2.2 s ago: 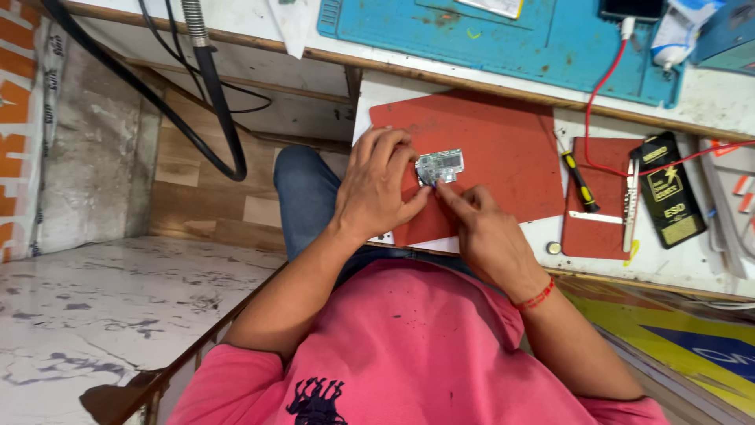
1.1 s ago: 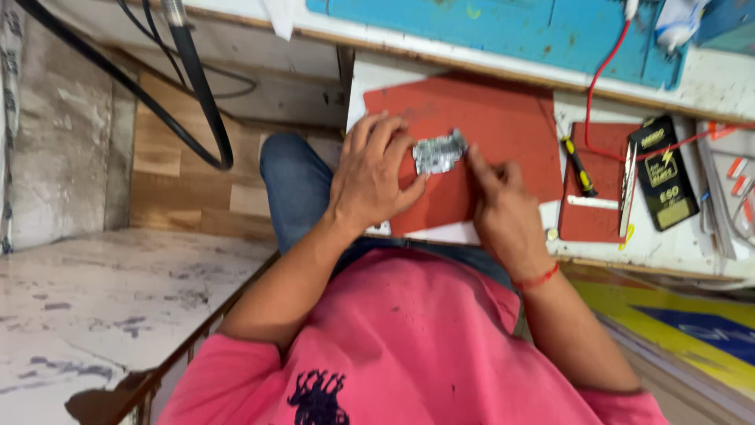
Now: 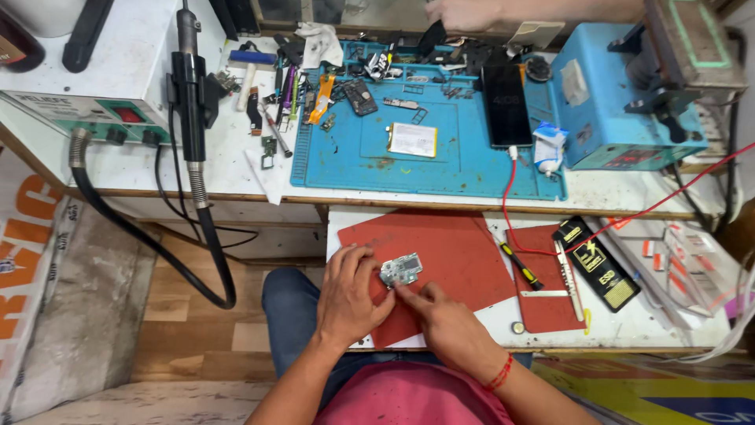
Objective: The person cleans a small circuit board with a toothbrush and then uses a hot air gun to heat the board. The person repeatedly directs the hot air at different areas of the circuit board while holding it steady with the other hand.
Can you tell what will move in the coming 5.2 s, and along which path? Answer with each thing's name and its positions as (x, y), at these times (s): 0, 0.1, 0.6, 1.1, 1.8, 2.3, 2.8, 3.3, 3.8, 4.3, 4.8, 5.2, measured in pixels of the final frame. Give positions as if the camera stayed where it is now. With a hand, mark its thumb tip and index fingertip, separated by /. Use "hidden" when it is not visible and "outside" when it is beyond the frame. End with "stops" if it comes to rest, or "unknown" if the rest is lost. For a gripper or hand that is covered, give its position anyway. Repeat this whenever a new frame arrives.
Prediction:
toothbrush: (394, 281) (409, 263) (403, 267) (406, 255) (406, 264) (402, 255) (407, 252) (398, 248) (404, 265) (401, 264) (399, 264) (395, 262)
right hand: (433, 308)/(404, 277) (437, 304)/(411, 270) (431, 306)/(406, 276) (433, 300)/(409, 270) (436, 304)/(410, 273) (431, 300)/(407, 271) (435, 301)/(411, 274) (432, 299)/(408, 265) (433, 306)/(408, 268) (435, 303)/(409, 272) (427, 299)/(402, 267) (427, 290)/(404, 262)

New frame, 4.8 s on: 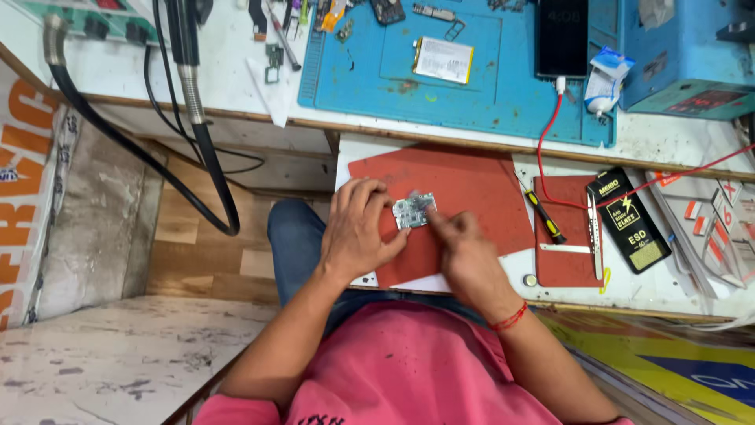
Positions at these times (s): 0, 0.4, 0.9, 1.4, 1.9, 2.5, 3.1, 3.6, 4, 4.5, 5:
toothbrush: (421, 204) (417, 202) (417, 226) (409, 208) (428, 211) (428, 209) (416, 226) (425, 203) (422, 223) stops
right hand: (448, 243)/(424, 207) (448, 234)/(427, 203) (446, 266)/(430, 234) (439, 250)/(418, 218) (448, 250)/(430, 215) (451, 248)/(435, 216) (454, 252)/(431, 219) (448, 243)/(430, 211) (456, 254)/(435, 220) (452, 248)/(429, 215) (455, 243)/(429, 207)

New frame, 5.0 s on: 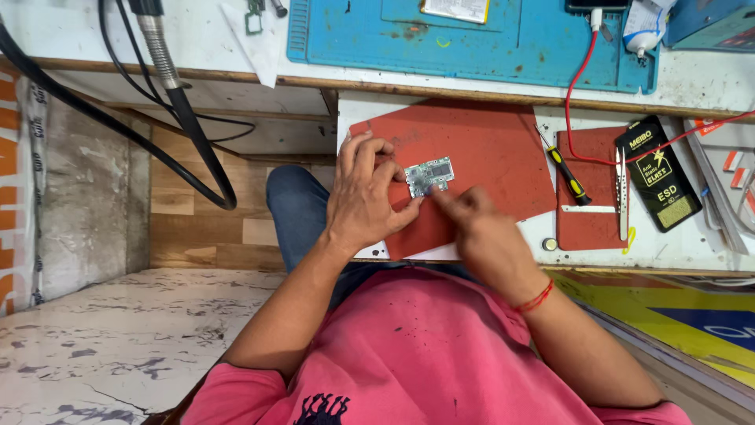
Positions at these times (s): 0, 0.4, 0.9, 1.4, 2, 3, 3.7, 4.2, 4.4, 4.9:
toothbrush: (426, 185) (423, 181) (429, 180) (448, 170) (436, 161) (426, 169) (436, 149) (438, 149) (435, 154) (434, 153)
right hand: (464, 211)/(436, 173) (465, 213)/(439, 177) (474, 216)/(444, 180) (506, 183)/(456, 166) (466, 213)/(447, 176) (463, 203)/(436, 169) (459, 196)/(441, 163) (462, 202)/(442, 166) stops

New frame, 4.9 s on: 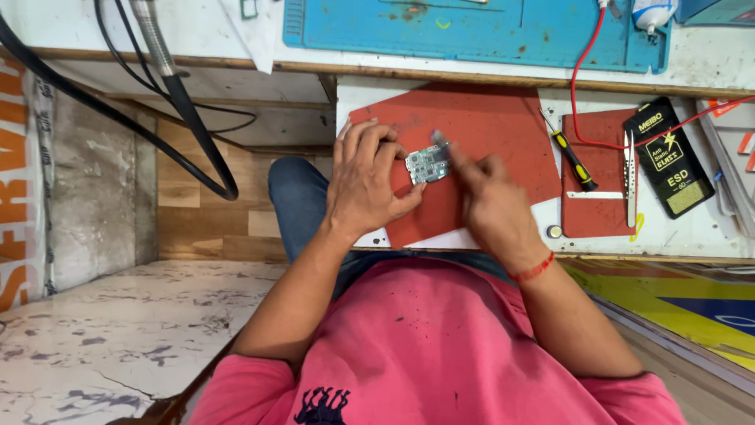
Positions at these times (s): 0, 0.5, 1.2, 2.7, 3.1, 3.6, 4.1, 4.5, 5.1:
toothbrush: (441, 142) (444, 139) (437, 154) (429, 158) (432, 161) (428, 169) (443, 174) (442, 161) (438, 164)

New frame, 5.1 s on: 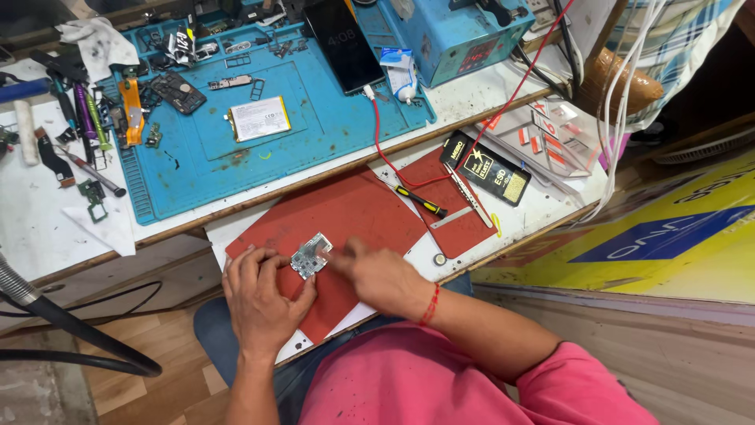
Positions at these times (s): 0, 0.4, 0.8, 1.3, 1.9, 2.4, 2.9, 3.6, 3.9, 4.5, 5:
toothbrush: (316, 251) (308, 262) (306, 264) (307, 242) (302, 258) (303, 253) (309, 253) (307, 259) (308, 240) (309, 258) (311, 257)
right hand: (357, 269)/(320, 244) (350, 281)/(314, 260) (357, 274)/(320, 250) (351, 262)/(315, 241) (347, 272)/(310, 257) (349, 269)/(309, 248) (352, 271)/(317, 251) (355, 275)/(317, 255) (354, 266)/(319, 247) (351, 270)/(315, 255) (347, 269)/(308, 252)

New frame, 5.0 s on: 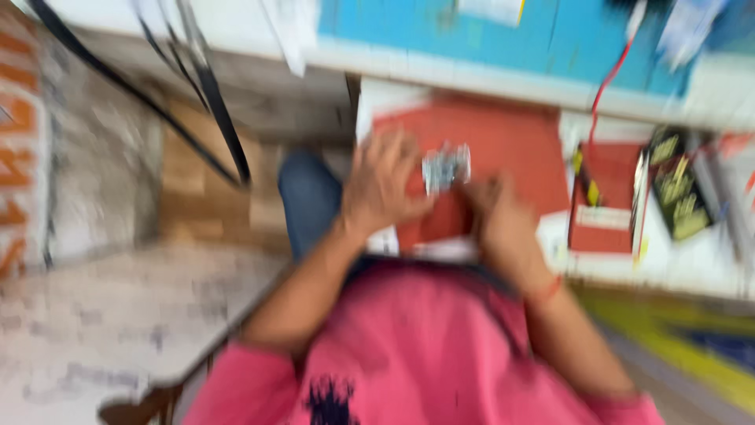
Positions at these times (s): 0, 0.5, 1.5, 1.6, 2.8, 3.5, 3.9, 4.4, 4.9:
toothbrush: (453, 172) (450, 169) (465, 158) (441, 181) (451, 173) (438, 177) (457, 165) (450, 167) (450, 187)
right hand: (479, 204)/(454, 166) (483, 209)/(458, 169) (482, 198)/(475, 170) (473, 210)/(452, 174) (481, 209)/(456, 170) (469, 213)/(446, 177) (488, 218)/(467, 174) (486, 207)/(459, 174) (483, 224)/(460, 187)

